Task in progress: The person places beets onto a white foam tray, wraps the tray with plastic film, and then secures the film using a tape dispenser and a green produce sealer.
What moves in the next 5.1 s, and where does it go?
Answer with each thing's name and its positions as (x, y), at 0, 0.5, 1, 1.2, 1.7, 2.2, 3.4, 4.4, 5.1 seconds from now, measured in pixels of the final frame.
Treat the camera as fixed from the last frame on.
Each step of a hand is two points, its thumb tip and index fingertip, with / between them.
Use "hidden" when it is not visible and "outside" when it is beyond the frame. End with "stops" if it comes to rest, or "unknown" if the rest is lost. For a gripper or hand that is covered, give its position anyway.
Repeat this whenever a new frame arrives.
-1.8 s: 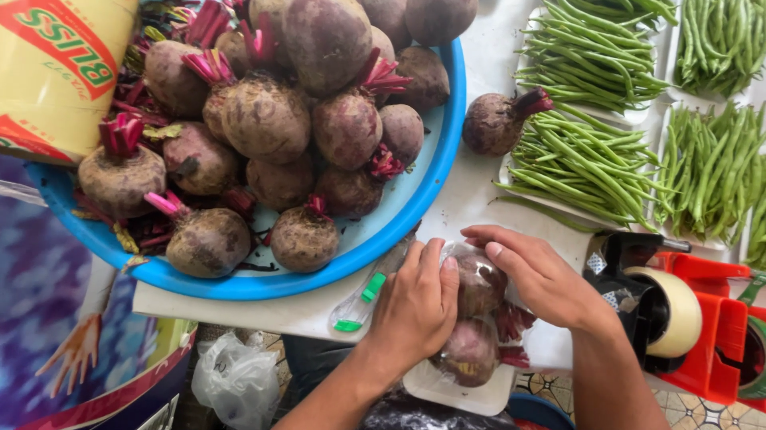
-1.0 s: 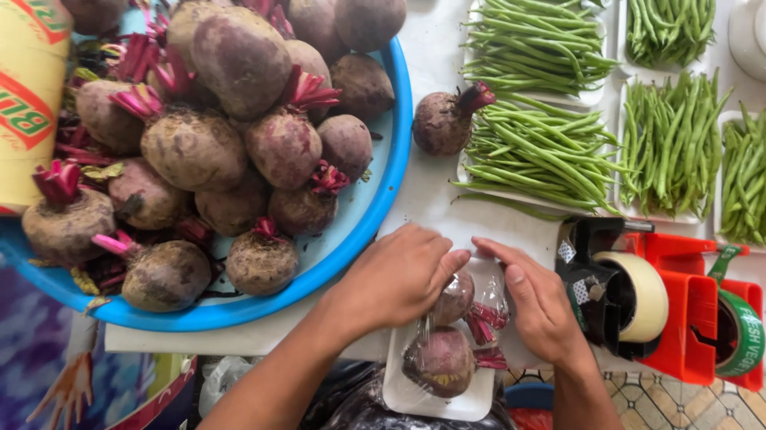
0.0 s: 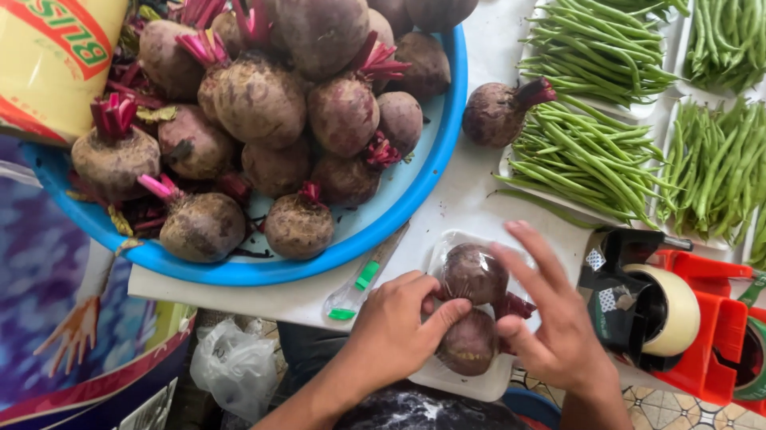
white foam tray of two beets in plastic film: (469, 317) (461, 314) (456, 332) (454, 335) (448, 335) (450, 326) (461, 314) (470, 315) (469, 313)
left hand: (463, 304)/(436, 312) (459, 313)/(445, 309) (449, 310)/(441, 314) (448, 336)/(442, 328) (432, 358)/(420, 338) (403, 322)/(406, 330) (397, 302)/(394, 314) (411, 300)/(414, 314) (423, 300)/(408, 319)
right hand: (504, 323)/(500, 246) (464, 335)/(459, 253) (452, 285)/(429, 291) (439, 285)/(440, 302) (451, 297)/(456, 295) (418, 284)/(438, 284) (426, 255)/(451, 261) (432, 254)/(452, 269) (446, 273)/(442, 287)

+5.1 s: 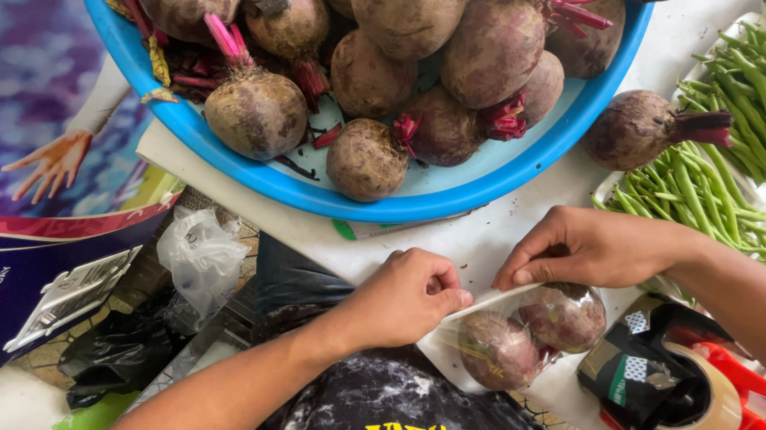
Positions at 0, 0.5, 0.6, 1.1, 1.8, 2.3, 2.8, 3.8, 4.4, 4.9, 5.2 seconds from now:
white foam tray of two beets in plastic film: (522, 334) (520, 332) (521, 331) (522, 329) (530, 315) (503, 292) (503, 292) (499, 301) (499, 294) (499, 294) (500, 303)
left hand: (472, 298)/(448, 311) (450, 287)/(445, 290) (446, 292)/(447, 293) (441, 293)/(453, 298) (437, 291)/(452, 276) (420, 248)/(437, 238) (423, 236)/(443, 242) (438, 252)/(410, 266) (464, 379)/(479, 374) (469, 400)/(463, 390) (494, 420)/(479, 399)
right hand: (515, 283)/(496, 292) (508, 288)/(499, 293) (511, 288)/(507, 294) (517, 288)/(510, 293) (526, 265)/(527, 283) (518, 236)/(516, 254) (528, 244)/(515, 242) (572, 377)/(614, 336) (495, 358)/(578, 334) (540, 335)/(550, 334) (561, 357)/(561, 359)

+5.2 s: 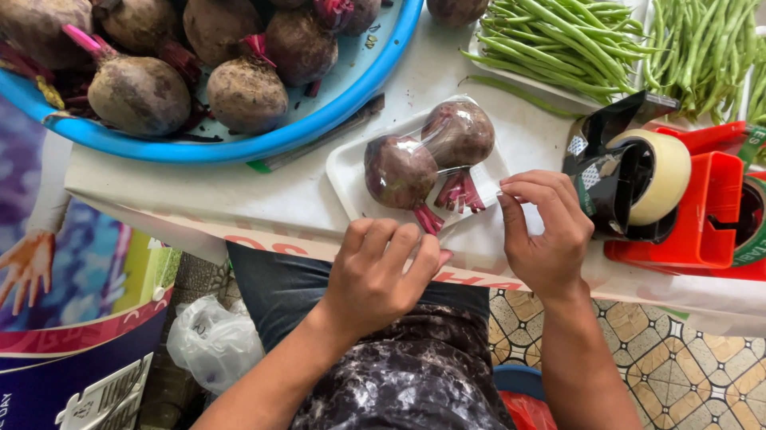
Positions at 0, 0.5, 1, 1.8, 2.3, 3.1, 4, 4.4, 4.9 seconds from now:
left hand: (441, 248)/(427, 245) (448, 217)/(446, 218) (446, 238)/(443, 240) (444, 244)/(434, 245) (449, 254)/(445, 253) (443, 265)/(442, 262) (439, 253)/(436, 251) (438, 259)/(435, 257) (441, 261)/(431, 262)
right hand: (501, 189)/(500, 190) (504, 183)/(493, 183) (493, 201)/(490, 204) (486, 211)/(484, 214) (471, 218)/(480, 212) (481, 244)/(472, 231) (476, 250)/(467, 258) (458, 260)/(449, 263) (486, 246)/(473, 248)

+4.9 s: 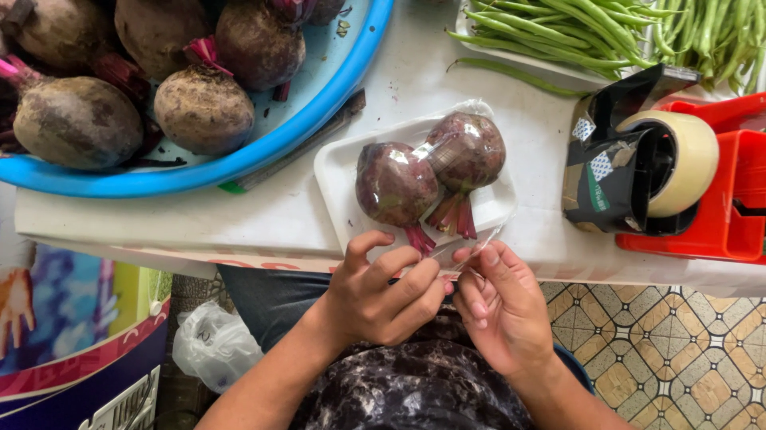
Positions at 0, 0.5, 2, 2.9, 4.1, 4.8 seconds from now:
white foam tray of two beets in plastic film: (419, 182) (420, 182) (429, 189) (431, 184) (505, 115) (504, 106)
left hand: (445, 287)/(433, 286) (447, 290)/(436, 286) (426, 284)/(428, 288) (431, 290)/(445, 260) (481, 61)/(472, 84) (514, 51)/(474, 57)
right hand: (491, 252)/(476, 255) (524, 245)/(503, 224) (487, 259)/(499, 261) (488, 249)/(515, 253) (484, 96)/(499, 47) (559, 65)/(550, 63)

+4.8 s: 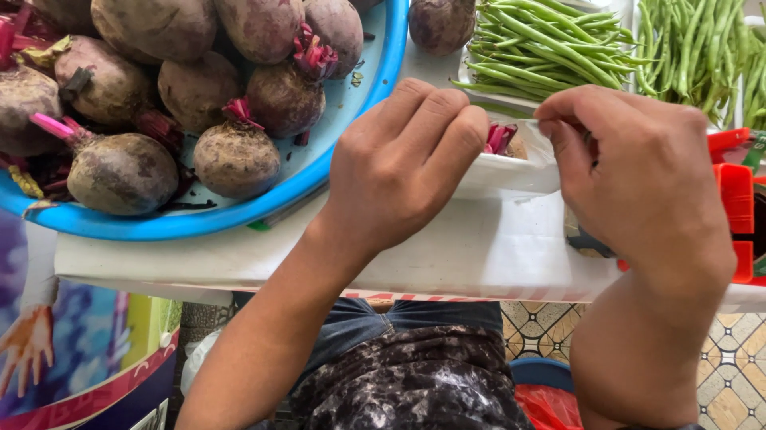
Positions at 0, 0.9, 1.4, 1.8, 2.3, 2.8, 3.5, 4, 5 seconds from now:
white foam tray of two beets in plastic film: (503, 161) (501, 175) (490, 169) (484, 171) (476, 169) (454, 175) (441, 202) (445, 239) (439, 247)
left hand: (509, 130)/(476, 131) (479, 160)/(490, 145) (477, 186)/(478, 179) (465, 196)/(480, 176) (452, 200)/(480, 161) (454, 227)/(467, 191) (435, 290)/(429, 268) (404, 303)/(408, 278) (428, 331)/(400, 251)
right hand: (548, 121)/(540, 119) (568, 161)/(560, 150) (543, 192)/(543, 190) (533, 200)/(522, 202) (486, 211)/(515, 179) (476, 192)/(516, 143) (472, 248)/(450, 219) (448, 303)/(457, 278) (561, 253)/(535, 183)

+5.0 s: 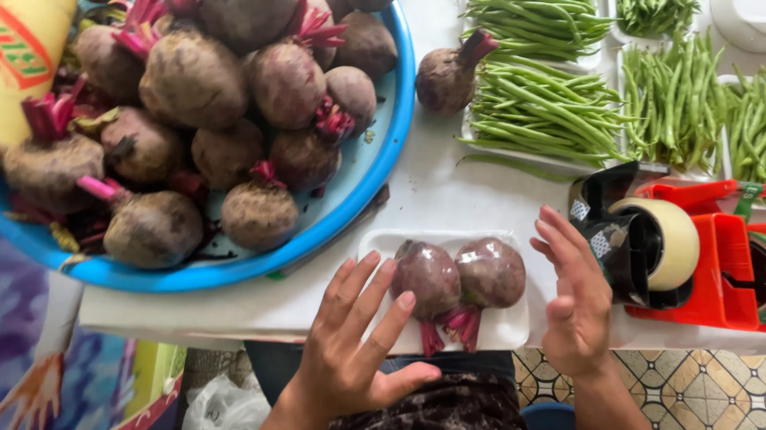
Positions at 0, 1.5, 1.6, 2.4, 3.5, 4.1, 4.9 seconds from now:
black tape dispenser with clear tape: (632, 241) (632, 241) (632, 241) (632, 241) (649, 249) (606, 257) (615, 256)
red tape dispenser with green tape: (715, 260) (715, 260) (715, 260) (715, 260) (715, 260) (718, 266) outside
left hand: (440, 376)/(412, 295) (428, 330)/(424, 263) (439, 335)/(433, 262) (415, 374)/(434, 256) (629, 212)/(694, 207) (564, 269)/(589, 225) (597, 257)/(558, 229)
right hand: (566, 297)/(537, 228) (530, 284)/(515, 228) (519, 302)/(516, 232) (475, 368)/(523, 327) (609, 287)/(700, 265) (684, 329)/outside (587, 310)/(764, 263)

